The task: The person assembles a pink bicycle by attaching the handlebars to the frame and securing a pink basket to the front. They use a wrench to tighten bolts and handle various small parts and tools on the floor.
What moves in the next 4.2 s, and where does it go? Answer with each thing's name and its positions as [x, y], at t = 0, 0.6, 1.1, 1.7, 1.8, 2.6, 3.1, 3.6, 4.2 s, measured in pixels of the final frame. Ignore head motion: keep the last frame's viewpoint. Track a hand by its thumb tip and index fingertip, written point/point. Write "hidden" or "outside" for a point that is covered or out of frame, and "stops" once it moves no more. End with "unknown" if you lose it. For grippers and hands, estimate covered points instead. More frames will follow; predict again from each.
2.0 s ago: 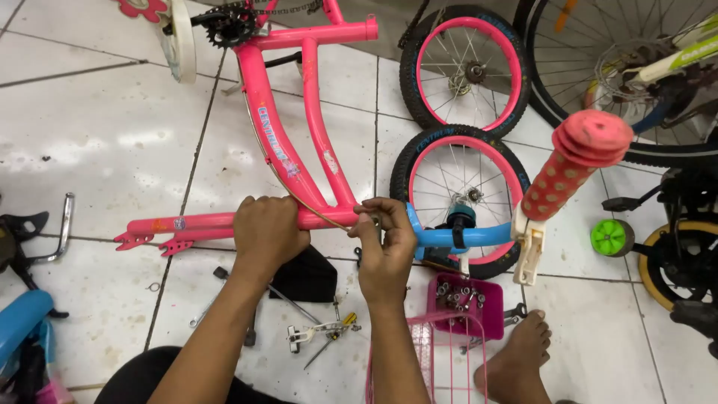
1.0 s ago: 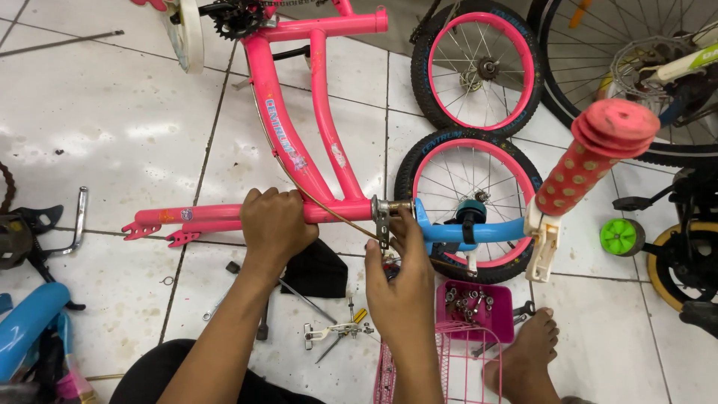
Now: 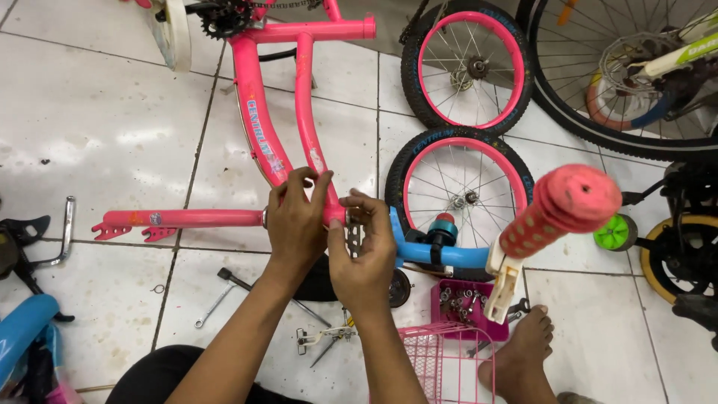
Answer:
pink bicycle frame with fork and blue handlebars: [314, 211] [300, 200] [302, 198] [300, 196] [300, 198] [289, 203] [287, 213] [272, 209] [295, 223]
left hand: [334, 196]/[330, 170] [315, 205]/[321, 152] [310, 202]/[320, 151] [310, 207]/[320, 153] [311, 207]/[319, 154] [364, 237]/[354, 247] [337, 231]/[344, 206] [299, 239]/[271, 219] [340, 259]/[351, 242]
right hand: [336, 222]/[346, 202] [342, 236]/[323, 254] [341, 255]/[348, 237] [373, 297]/[382, 265] [384, 288]/[453, 223] [426, 264]/[442, 251] [453, 302]/[447, 306] [380, 320]/[401, 315] [468, 378]/[415, 334]

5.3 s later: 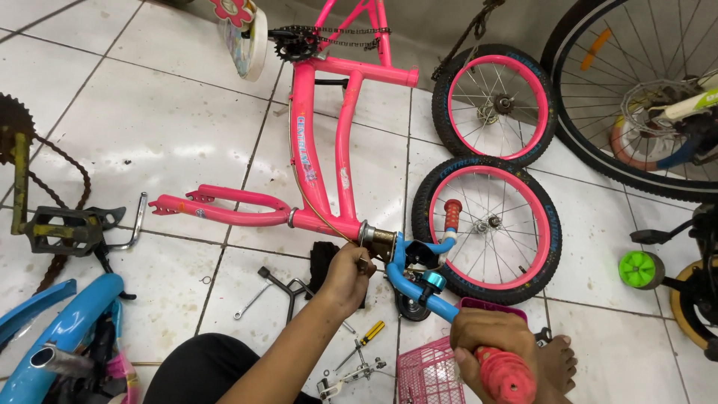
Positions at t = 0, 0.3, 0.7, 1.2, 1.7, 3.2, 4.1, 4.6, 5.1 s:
pink bicycle frame with fork and blue handlebars: [328, 222] [326, 222] [326, 221] [328, 221] [329, 221] [324, 205] [330, 214] stops
black cloth: [322, 264] [322, 264] [322, 264] [322, 264] [322, 264] [351, 225] [381, 259] [374, 270] [357, 223]
left hand: [365, 264]/[365, 253] [364, 261]/[366, 252] [366, 262]/[388, 239] [370, 254]/[375, 241] [369, 245]/[380, 240] [325, 226]/[335, 220] [382, 233]/[368, 234] [382, 244]/[377, 231] [395, 226]/[385, 251]
right hand: [453, 354]/[467, 367] [459, 355]/[472, 364] [465, 350]/[473, 360] [472, 346]/[483, 355] [471, 342]/[482, 353] [461, 332]/[478, 344] [463, 328]/[481, 339] stops

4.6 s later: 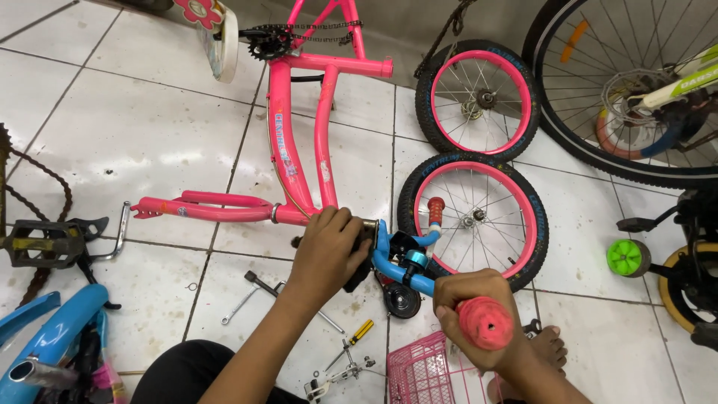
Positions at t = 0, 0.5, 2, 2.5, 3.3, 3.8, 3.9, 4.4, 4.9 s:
black cloth: [359, 267] [339, 221] [310, 286] [352, 262] stops
left hand: [365, 241]/[360, 228] [376, 223]/[367, 248] [303, 287]/[309, 280] [356, 242]/[357, 245] [354, 246]/[359, 248] [354, 243]/[359, 243] [355, 243]/[359, 244] [354, 240]/[359, 244] [356, 236]/[356, 240]
right hand: [442, 318]/[458, 328] [446, 317]/[458, 328] [461, 284]/[474, 299] [459, 282]/[474, 300] [463, 275]/[469, 293] [461, 272]/[468, 288] [462, 273]/[469, 291] [454, 259]/[456, 286] [421, 261]/[422, 219]

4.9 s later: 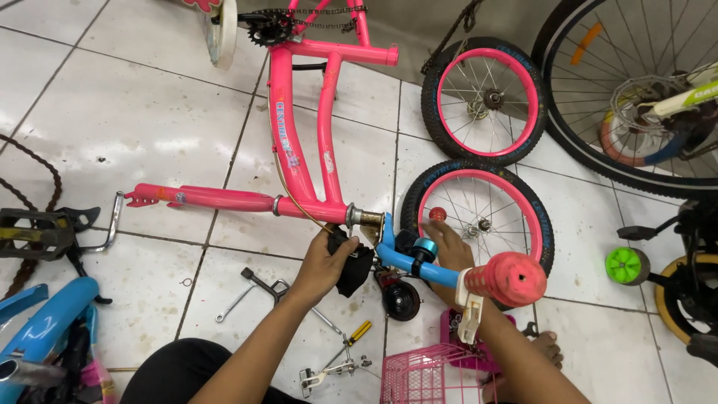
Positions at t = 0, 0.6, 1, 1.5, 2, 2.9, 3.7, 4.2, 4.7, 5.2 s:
pink bicycle frame with fork and blue handlebars: [314, 208] [312, 194] [320, 181] [344, 197] [343, 197] [348, 196] [354, 228] [348, 230] stops
black cloth: [352, 264] [336, 252] [309, 225] [323, 225] [362, 253] [294, 255] [295, 275] [295, 264] [302, 265] [319, 267]
left hand: [355, 236]/[354, 241] [349, 228]/[342, 224] [332, 211]/[306, 199] [337, 229]/[332, 194] [383, 260]/[382, 216] [305, 238]/[294, 216] [302, 255]/[302, 244] [300, 241]/[294, 234] [322, 233]/[311, 241] [330, 250]/[327, 243]
right hand: [419, 264]/[421, 221] [423, 247]/[426, 242] [419, 249]/[426, 231] [438, 259]/[440, 258] [441, 256]/[439, 259] [446, 241]/[445, 239] [447, 260]/[449, 264] [450, 239]/[455, 234] [439, 310]/[453, 289] [466, 357]/[460, 339]

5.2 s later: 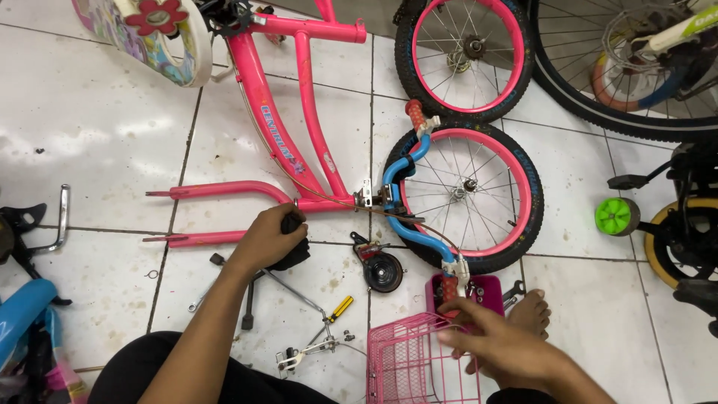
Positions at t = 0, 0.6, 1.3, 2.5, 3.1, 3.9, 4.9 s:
black cloth: [292, 249] [288, 256] [244, 248] [231, 224] [239, 252] [266, 251] [272, 256]
pink wire basket: [421, 359] [404, 350] [380, 251] [329, 248] [367, 233] [338, 211] [335, 192]
white brake caliper: [306, 351] [306, 351] [287, 214] [260, 199] [272, 195] [262, 197] [266, 200]
left hand: [301, 231]/[300, 224] [300, 240]/[311, 234] [264, 206]/[262, 228] [242, 196]/[232, 200] [265, 223]/[269, 218] [270, 210]/[276, 217] [281, 221]/[279, 228]
right hand: [442, 334]/[440, 315] [425, 294]/[415, 302] [432, 170]/[431, 163] [348, 275]/[370, 224] [419, 165]/[414, 168] [352, 202]/[381, 112] [355, 149]/[366, 108]

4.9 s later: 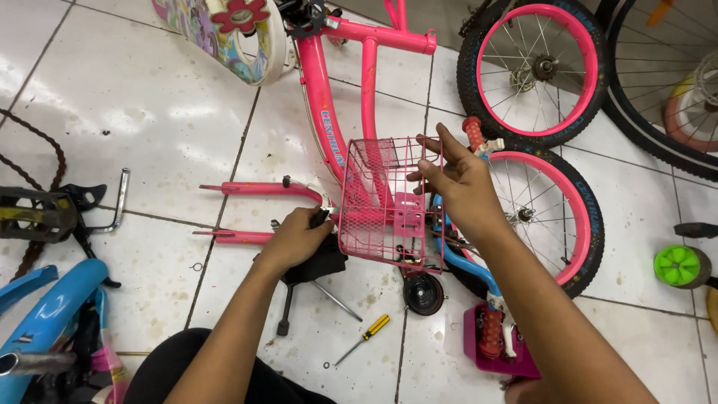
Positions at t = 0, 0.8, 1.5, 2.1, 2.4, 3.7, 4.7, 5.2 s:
black cloth: [319, 258] [315, 262] [319, 240] [308, 301] outside outside [354, 367] [344, 360]
pink wire basket: [393, 203] [397, 204] [390, 197] [391, 204] [399, 211] [399, 211] [381, 217] [423, 248]
white brake caliper: [320, 202] [324, 208] [320, 200] [324, 219] [324, 219] [324, 219] [324, 219] [324, 212]
left hand: [332, 225]/[328, 231] [329, 234]/[326, 218] [323, 225]/[328, 208] [314, 248]/[314, 235] [288, 328]/[300, 306] [445, 401]/[423, 366] [337, 323]/[323, 328] [334, 242]/[314, 220]
right hand: [425, 165]/[440, 124] [425, 166]/[441, 131] [410, 178]/[427, 161] [408, 220]/[430, 179] [311, 309]/[314, 280] [423, 348]/[407, 334] [402, 240]/[408, 220] [452, 299]/[458, 276]

